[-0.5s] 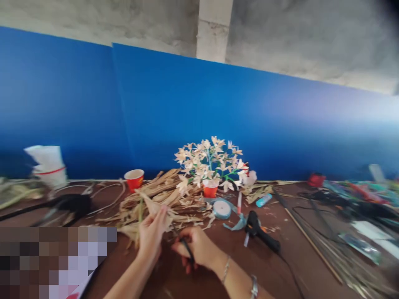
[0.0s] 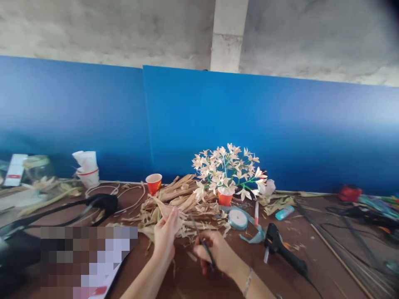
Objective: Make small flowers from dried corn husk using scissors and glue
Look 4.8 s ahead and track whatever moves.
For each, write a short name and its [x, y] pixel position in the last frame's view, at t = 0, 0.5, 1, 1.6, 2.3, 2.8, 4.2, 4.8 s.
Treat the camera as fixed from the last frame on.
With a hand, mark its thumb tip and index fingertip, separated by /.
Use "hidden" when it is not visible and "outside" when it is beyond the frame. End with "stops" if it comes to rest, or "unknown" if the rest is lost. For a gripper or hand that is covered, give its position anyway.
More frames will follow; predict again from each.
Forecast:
black-handled scissors: [203, 243] [210, 228] [214, 229] [215, 227] [203, 231] [203, 230] [217, 224] [219, 224]
wide pale corn husk: [166, 211] [184, 215] [181, 215] [176, 215] stops
left hand: [179, 208]/[179, 211] [194, 216]/[195, 224] [183, 223]/[192, 209] [201, 226]/[200, 228] [198, 223]/[197, 228] [198, 222]/[196, 228] [197, 222]/[194, 217] [197, 221]/[197, 220]
right hand: [191, 248]/[194, 247] [196, 232]/[203, 225] [203, 231]/[206, 226] [201, 229]/[207, 221] [205, 239]/[198, 234] [207, 239]/[198, 234] [219, 230]/[221, 221] [222, 232]/[224, 227]

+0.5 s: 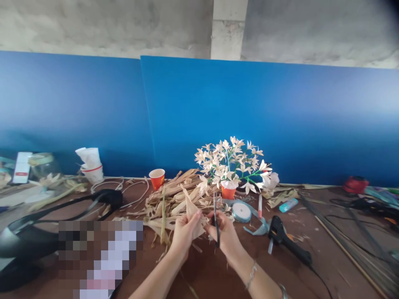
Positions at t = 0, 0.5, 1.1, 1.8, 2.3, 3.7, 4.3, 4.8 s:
black-handled scissors: [216, 223] [220, 223] [221, 221] [209, 225] [209, 225] [223, 218] stops
left hand: [200, 211]/[201, 219] [190, 218]/[198, 204] [207, 220]/[206, 223] [204, 218]/[203, 222] [204, 217]/[202, 223] [203, 217]/[200, 212] [203, 216]/[203, 215] [203, 216]/[203, 215]
right hand: [203, 227]/[209, 220] [209, 226]/[212, 220] [208, 223]/[213, 216] [212, 233]/[205, 228] [214, 233]/[204, 229] [225, 224]/[227, 216] [227, 226]/[230, 222] [223, 226]/[230, 221]

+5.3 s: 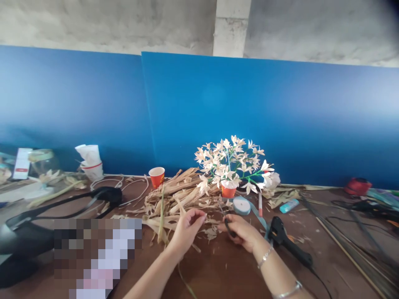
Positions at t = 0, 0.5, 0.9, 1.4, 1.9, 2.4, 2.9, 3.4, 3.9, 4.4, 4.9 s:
black-handled scissors: [227, 223] [214, 219] [211, 220] [190, 209] [167, 211] [170, 214] stops
left hand: [206, 217]/[206, 219] [212, 220]/[212, 221] [212, 219]/[211, 221] [191, 205]/[190, 205] [195, 211]/[199, 210] [204, 220]/[206, 221] [207, 222]/[207, 224] [199, 217]/[200, 221] [207, 221]/[208, 222] [202, 219]/[202, 225] [207, 220]/[209, 224]
right hand: [218, 224]/[224, 225] [218, 229]/[217, 234] [214, 230]/[212, 231] [214, 221]/[214, 222] [215, 220]/[210, 211] [215, 220]/[213, 224] [214, 223]/[212, 226] [223, 219]/[221, 220] [214, 221]/[212, 225] [217, 221]/[215, 227] [214, 220]/[212, 220]

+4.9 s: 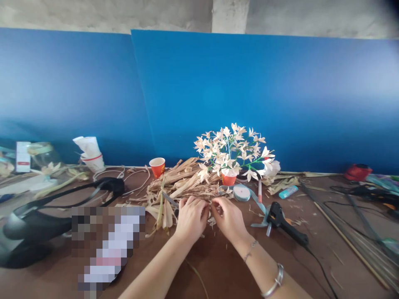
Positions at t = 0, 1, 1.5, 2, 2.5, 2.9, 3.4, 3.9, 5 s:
left hand: [207, 206]/[209, 209] [203, 208]/[206, 212] [207, 212]/[209, 217] [202, 215]/[210, 214] [204, 216]/[210, 216] [203, 214]/[209, 214] [207, 211]/[208, 215] [202, 205]/[203, 210] [204, 212]/[211, 211]
right hand: [215, 206]/[212, 206] [228, 208]/[217, 198] [225, 208]/[221, 210] [220, 210]/[217, 211] [217, 214]/[214, 217] [215, 217]/[211, 217] [215, 211]/[212, 213] [223, 205]/[219, 204] [242, 208]/[240, 213]

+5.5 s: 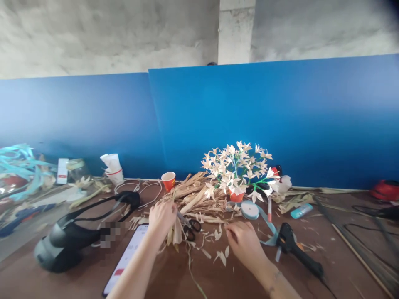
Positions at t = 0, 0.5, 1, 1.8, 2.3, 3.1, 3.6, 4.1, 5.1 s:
long greenish corn husk: [171, 203] [165, 203] [213, 203] [206, 218] [207, 216] [206, 212] [211, 212] [208, 213] [174, 216]
left hand: [177, 209]/[177, 211] [168, 206]/[164, 216] [210, 220]/[207, 225] [209, 222]/[208, 225] [206, 214]/[207, 224] [206, 215]/[204, 224] [207, 219]/[208, 224] [205, 223]/[207, 229] [172, 198]/[173, 201]
right hand: [231, 230]/[225, 233] [231, 234]/[224, 237] [208, 211]/[211, 216] [212, 222]/[212, 227] [214, 218]/[214, 225] [211, 216]/[211, 224] [214, 218]/[215, 225] [214, 219]/[212, 224] [192, 210]/[192, 215]

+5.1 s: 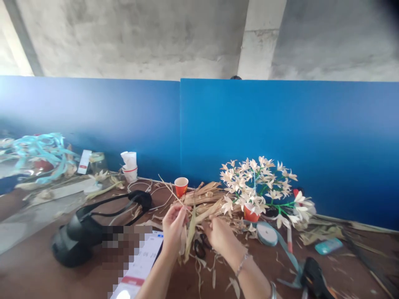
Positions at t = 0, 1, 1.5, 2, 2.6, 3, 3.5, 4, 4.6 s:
thin corn husk strip: [178, 199] [219, 245] [215, 232] [225, 242] [224, 240] [224, 238] [226, 241] [223, 236] [223, 238]
left hand: [187, 207]/[188, 210] [213, 241]/[209, 245] [219, 228]/[219, 239] [220, 246]/[224, 252] [221, 241]/[223, 242] [219, 241]/[221, 241] [223, 244]/[226, 245] [219, 232]/[217, 236] [225, 239]/[218, 235]
right hand: [206, 223]/[205, 228] [233, 246]/[228, 251] [229, 247]/[222, 248] [229, 242]/[229, 246] [225, 235]/[228, 235] [230, 243]/[225, 245] [228, 240]/[231, 249] [229, 242]/[228, 245] [226, 243]/[226, 244]

